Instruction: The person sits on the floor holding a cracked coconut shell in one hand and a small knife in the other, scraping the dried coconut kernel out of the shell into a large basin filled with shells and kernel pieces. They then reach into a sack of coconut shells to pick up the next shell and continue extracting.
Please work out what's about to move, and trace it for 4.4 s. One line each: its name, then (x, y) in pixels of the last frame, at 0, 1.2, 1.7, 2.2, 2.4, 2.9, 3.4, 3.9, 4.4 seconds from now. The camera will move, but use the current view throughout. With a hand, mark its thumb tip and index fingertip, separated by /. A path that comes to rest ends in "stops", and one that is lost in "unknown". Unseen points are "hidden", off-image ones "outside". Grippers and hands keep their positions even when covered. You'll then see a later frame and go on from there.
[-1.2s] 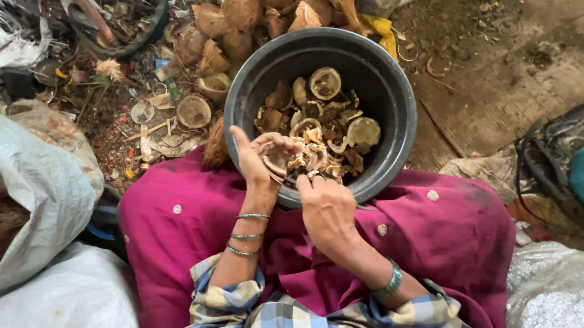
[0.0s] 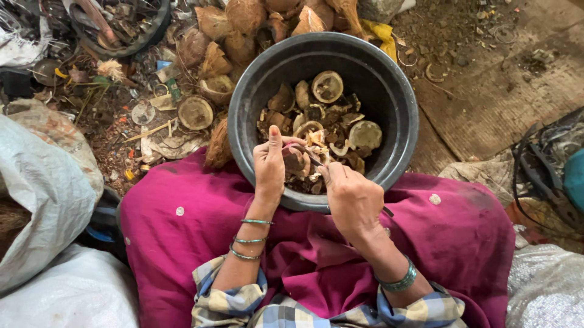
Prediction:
small knife: (318, 162) (322, 157) (325, 159) (325, 156) (323, 156) (320, 159) (332, 150) (315, 157) (317, 156)
cracked coconut piece with dried kernel: (295, 161) (306, 161) (307, 165) (303, 160) (301, 160) (303, 164) (308, 155) (298, 160) (297, 159)
left hand: (273, 130)/(301, 143) (291, 131)/(310, 142) (293, 132)/(313, 146) (282, 128)/(305, 140) (273, 130)/(304, 140) (282, 130)/(312, 146) (272, 126)/(312, 133) (278, 129)/(297, 134) (280, 129)/(299, 134)
right hand: (321, 169)/(331, 172) (328, 164)/(338, 166) (333, 163)/(345, 165) (328, 165)/(339, 167) (327, 163)/(337, 164) (326, 167)/(332, 168) (336, 153)/(344, 154) (319, 167)/(320, 164) (323, 166)/(326, 163)

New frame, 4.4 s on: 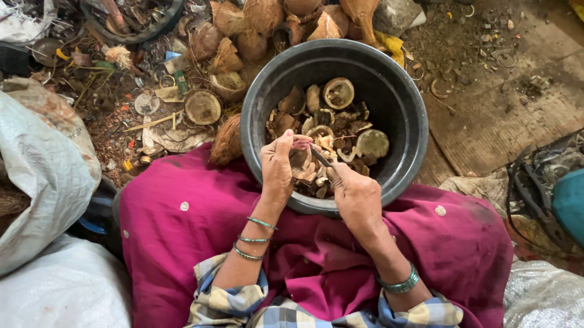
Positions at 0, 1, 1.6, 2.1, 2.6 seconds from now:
small knife: (324, 161) (341, 152) (349, 152) (348, 157) (385, 136)
cracked coconut piece with dried kernel: (303, 162) (308, 159) (320, 154) (319, 156) (312, 157)
left hand: (289, 131)/(307, 137) (284, 128)/(316, 139) (336, 156)/(324, 129) (323, 152)/(322, 137) (301, 143)/(310, 128)
right hand: (329, 171)/(333, 168) (335, 163)/(339, 162) (342, 154)/(348, 148) (344, 154)/(349, 148) (376, 143)/(379, 142)

